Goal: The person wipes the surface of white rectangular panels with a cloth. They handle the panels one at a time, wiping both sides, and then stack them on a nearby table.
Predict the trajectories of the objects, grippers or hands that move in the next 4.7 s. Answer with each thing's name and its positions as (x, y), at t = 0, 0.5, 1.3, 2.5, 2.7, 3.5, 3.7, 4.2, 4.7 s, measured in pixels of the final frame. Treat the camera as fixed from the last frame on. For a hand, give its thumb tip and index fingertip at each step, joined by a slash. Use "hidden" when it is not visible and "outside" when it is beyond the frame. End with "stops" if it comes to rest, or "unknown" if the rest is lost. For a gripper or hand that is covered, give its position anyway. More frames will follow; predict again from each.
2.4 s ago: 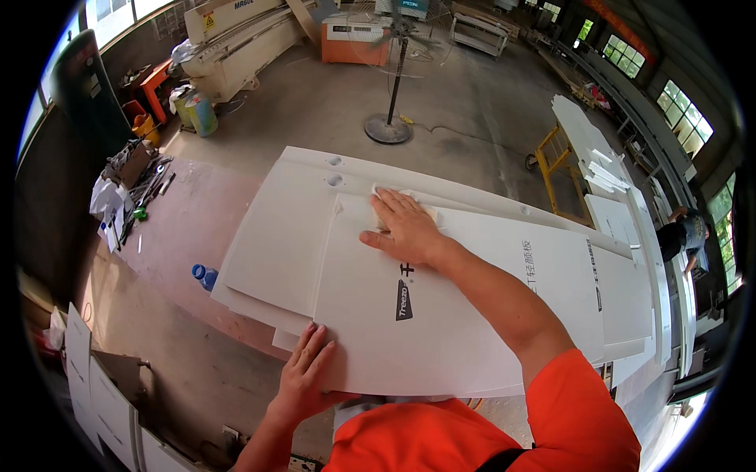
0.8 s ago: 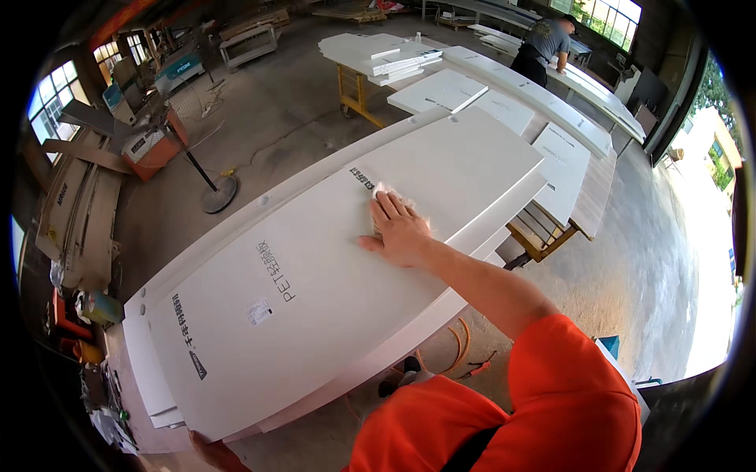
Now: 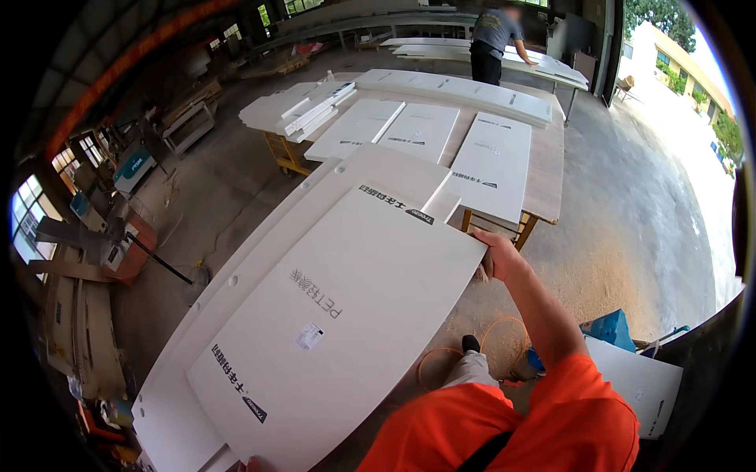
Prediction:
white panel with printed logos: (331, 313) (399, 218) (361, 133) (354, 139) (353, 136) (351, 128) stops
off-white wiping cloth: (483, 269) (499, 221) (407, 135) (408, 150) (407, 151) (390, 146) (367, 138) (313, 245) (249, 305)
left hand: (250, 444)/(251, 440) (375, 331)/(371, 326) (352, 124)/(346, 124) (360, 179)/(340, 180) (356, 178)/(347, 181) (527, 104)/(522, 106) (630, 167)/(618, 173) (680, 339)/(681, 334) outside
right hand: (481, 224)/(461, 235) (482, 197)/(476, 203) (398, 122)/(396, 126) (411, 153)/(407, 147) (410, 153)/(407, 148) (389, 136)/(384, 139) (369, 133)/(361, 132) (324, 260)/(312, 252) (267, 327)/(244, 301)

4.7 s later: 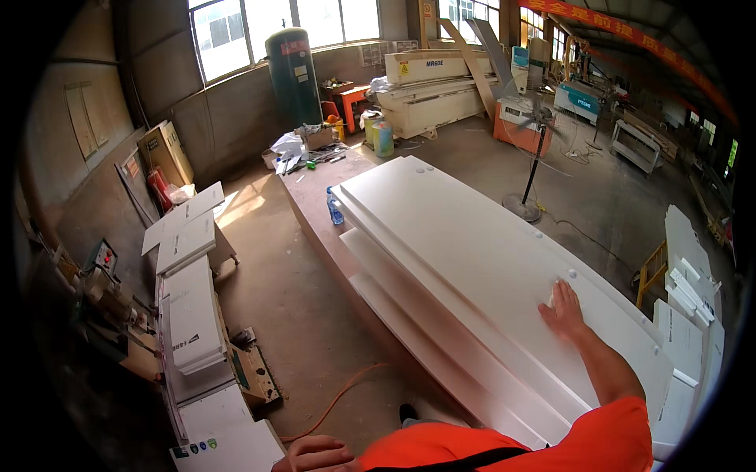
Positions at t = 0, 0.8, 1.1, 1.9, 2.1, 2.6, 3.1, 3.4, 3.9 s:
off-white wiping cloth: (558, 290) (390, 198) (354, 188) hidden hidden hidden hidden hidden (370, 190)
blue plastic bottle: (334, 209) (334, 209) (334, 209) (338, 185) (339, 178) (343, 156) (343, 153) (332, 153) (331, 183)
left hand: outside (304, 259)/(309, 261) (322, 235)/(321, 232) (331, 200)/(333, 189) (328, 191)/(333, 176) (342, 165)/(352, 152) (343, 162)/(356, 148) (340, 165)/(347, 144) (335, 190)/(334, 181)
right hand: (541, 309)/(558, 284) (369, 212)/(382, 196) (352, 186)/(356, 186) (322, 158)/(328, 159) (322, 160)/(331, 167) (355, 150)/(357, 155) (352, 145)/(353, 148) (337, 136)/(338, 141) (345, 195)/(368, 184)

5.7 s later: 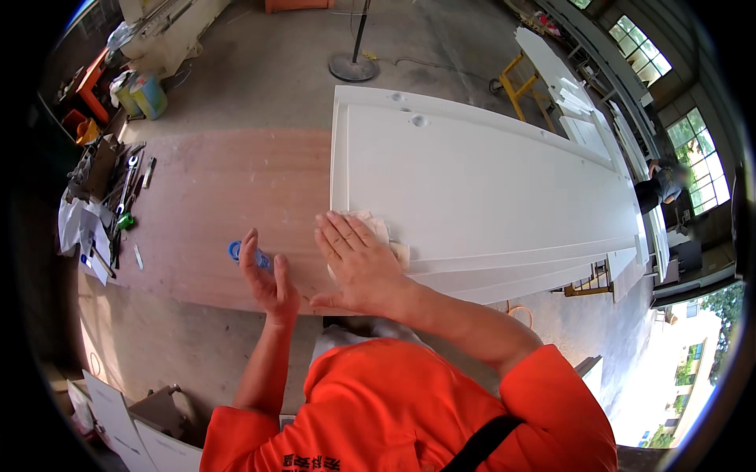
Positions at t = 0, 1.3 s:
off-white wiping cloth: (373, 236) (572, 228)
left hand: (274, 260)/(252, 241) (379, 215)/(367, 182)
right hand: (324, 304)/(332, 226) (562, 238)/(576, 224)

